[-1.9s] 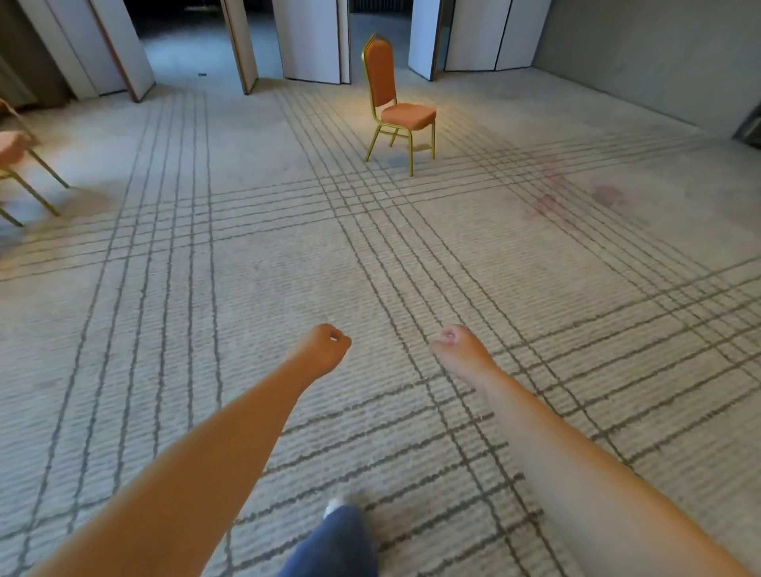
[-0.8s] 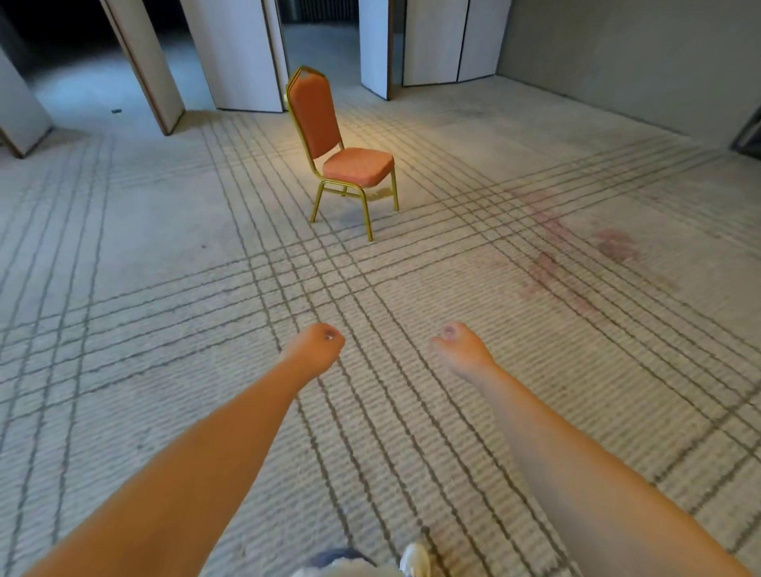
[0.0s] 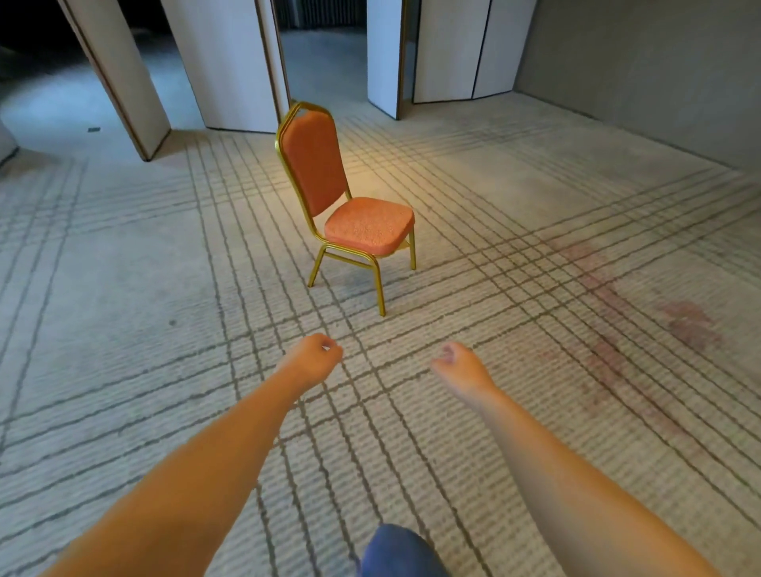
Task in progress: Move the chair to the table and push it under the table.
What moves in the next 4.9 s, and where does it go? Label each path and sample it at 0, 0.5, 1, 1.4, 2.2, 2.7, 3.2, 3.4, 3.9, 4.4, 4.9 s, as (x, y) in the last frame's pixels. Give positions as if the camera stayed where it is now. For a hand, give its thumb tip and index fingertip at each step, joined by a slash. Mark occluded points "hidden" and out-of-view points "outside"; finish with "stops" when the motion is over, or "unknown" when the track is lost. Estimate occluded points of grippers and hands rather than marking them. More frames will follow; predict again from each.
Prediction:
orange padded chair with gold frame: (358, 222) (358, 222) (358, 222) (358, 222) (358, 222) (363, 224) (365, 226) (365, 226) (365, 225) (368, 212) (380, 178)
left hand: (340, 342)/(334, 346) (334, 212)/(332, 219) (331, 168)/(330, 175) (339, 165)/(337, 173) (342, 197)/(336, 201) (341, 199)/(335, 215) (340, 202)/(339, 216) (341, 202)/(340, 215) (344, 198)/(346, 213) (346, 186)/(348, 202) (364, 145)/(362, 169)
right hand: (429, 356)/(441, 346) (391, 225)/(402, 225) (375, 185)/(381, 187) (376, 174)/(379, 177) (387, 209)/(392, 213) (392, 213)/(407, 220) (396, 215)/(407, 228) (400, 219)/(404, 229) (399, 218)/(401, 228) (403, 195)/(407, 213) (419, 161)/(420, 182)

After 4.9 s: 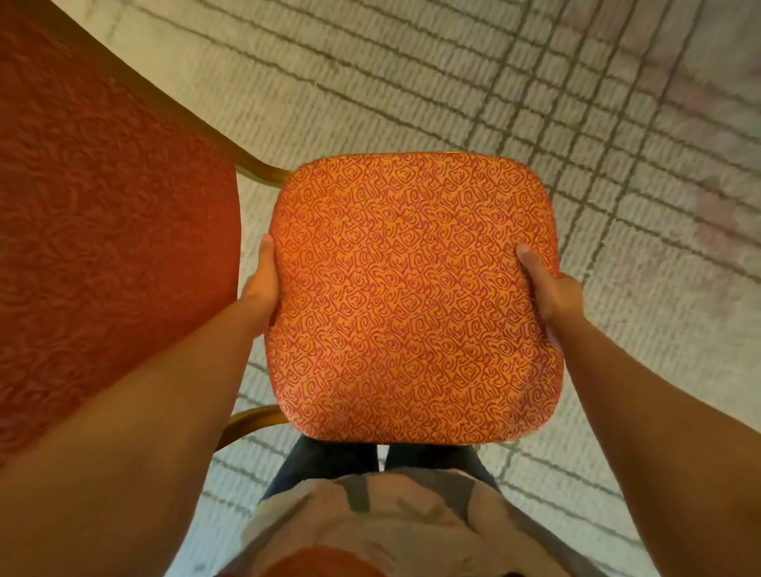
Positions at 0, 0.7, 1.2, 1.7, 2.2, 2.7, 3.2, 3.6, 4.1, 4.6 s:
orange padded chair with gold frame: (386, 295) (456, 359) (506, 469) outside outside outside outside outside outside outside
left hand: (264, 229)/(294, 264) (361, 225)/(370, 257) (466, 307)/(444, 312) (715, 551)/(608, 478) outside outside outside outside outside outside
right hand: (516, 247)/(518, 272) (693, 426)/(632, 414) outside outside outside outside outside outside outside outside

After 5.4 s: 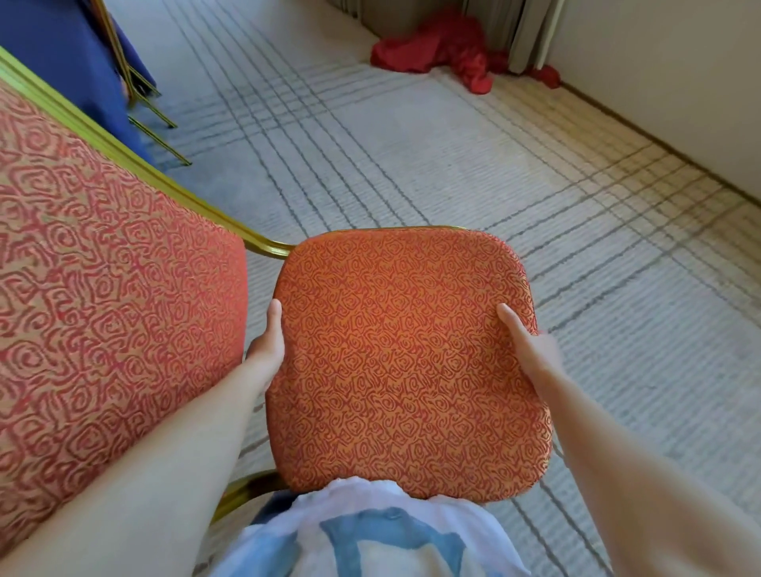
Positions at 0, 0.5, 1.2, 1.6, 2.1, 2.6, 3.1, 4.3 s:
orange padded chair with gold frame: (380, 359) (372, 199) (376, 90) (352, 63) (301, 20) (260, 4) outside (243, 61)
left hand: (269, 293)/(279, 338) (284, 132)/(292, 189) (308, 46)/(312, 107) (288, 32)/(294, 72) outside/(254, 53) outside/(238, 47) outside/(267, 45) (272, 56)/(283, 76)
right hand: (501, 301)/(504, 333) (457, 119)/(463, 167) (427, 10)/(437, 38) outside/(401, 17) outside outside outside (186, 42)/(192, 60)

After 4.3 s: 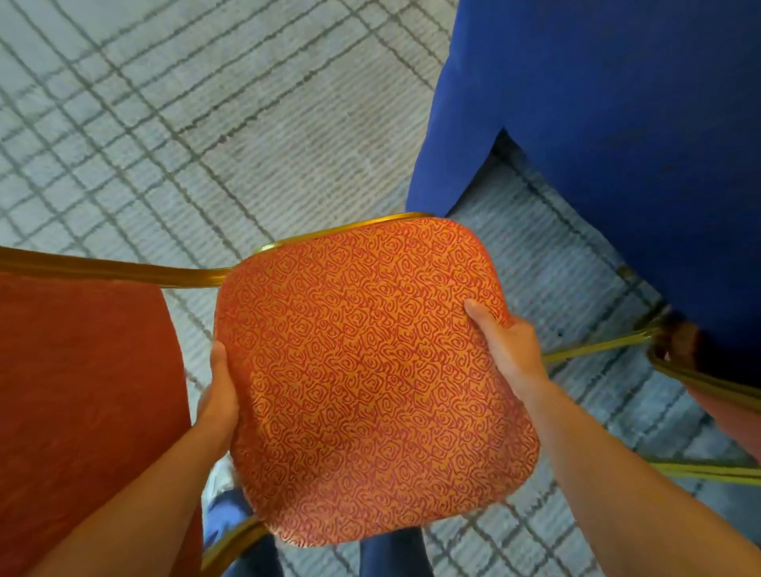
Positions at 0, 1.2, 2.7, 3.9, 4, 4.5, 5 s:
orange padded chair with gold frame: (351, 383) (365, 348) (357, 365) (357, 365) (351, 361) stops
left hand: (212, 338)/(239, 374) (279, 349)/(294, 375) (245, 444)/(225, 482) (182, 372)/(183, 354) (177, 367)/(175, 346) (163, 362)/(171, 317) (176, 353)/(147, 319)
right hand: (466, 298)/(473, 326) (435, 284)/(449, 295) (329, 532)/(370, 482) (198, 547)/(248, 527) (202, 550)/(218, 546) (218, 544)/(247, 563) (247, 534)/(234, 571)

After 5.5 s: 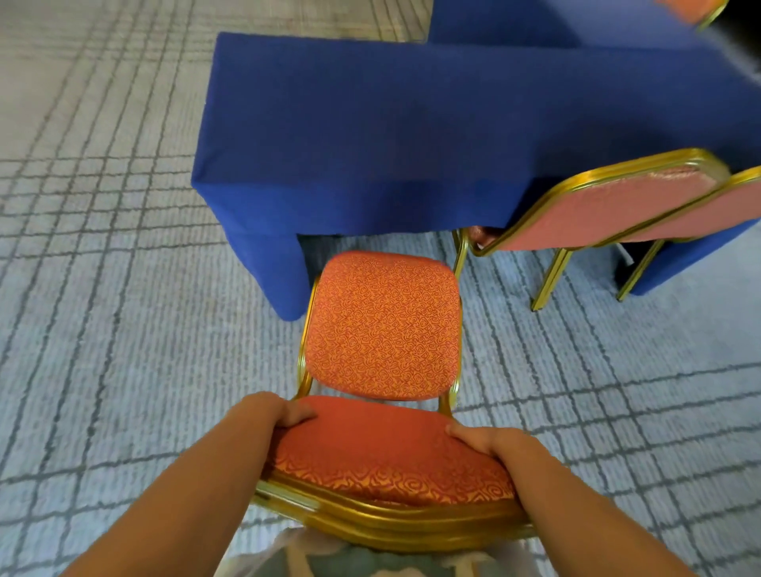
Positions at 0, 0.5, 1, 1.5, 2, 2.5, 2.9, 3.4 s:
orange padded chair with gold frame: (382, 347) (379, 289) (379, 256) (396, 250) (401, 240) (403, 223) (397, 195) (382, 180)
left hand: (319, 407)/(277, 424) (326, 313)/(287, 334) (328, 251)/(295, 264) (350, 218)/(326, 235) (346, 198)/(328, 205) (355, 192)/(337, 206) (369, 156)/(352, 174) (364, 148)/(346, 158)
right hand: (445, 424)/(459, 454) (440, 321)/(455, 349) (436, 261)/(449, 287) (447, 210)/(461, 228) (444, 197)/(451, 211) (444, 189)/(456, 200) (440, 162)/(458, 159) (444, 155)/(460, 155)

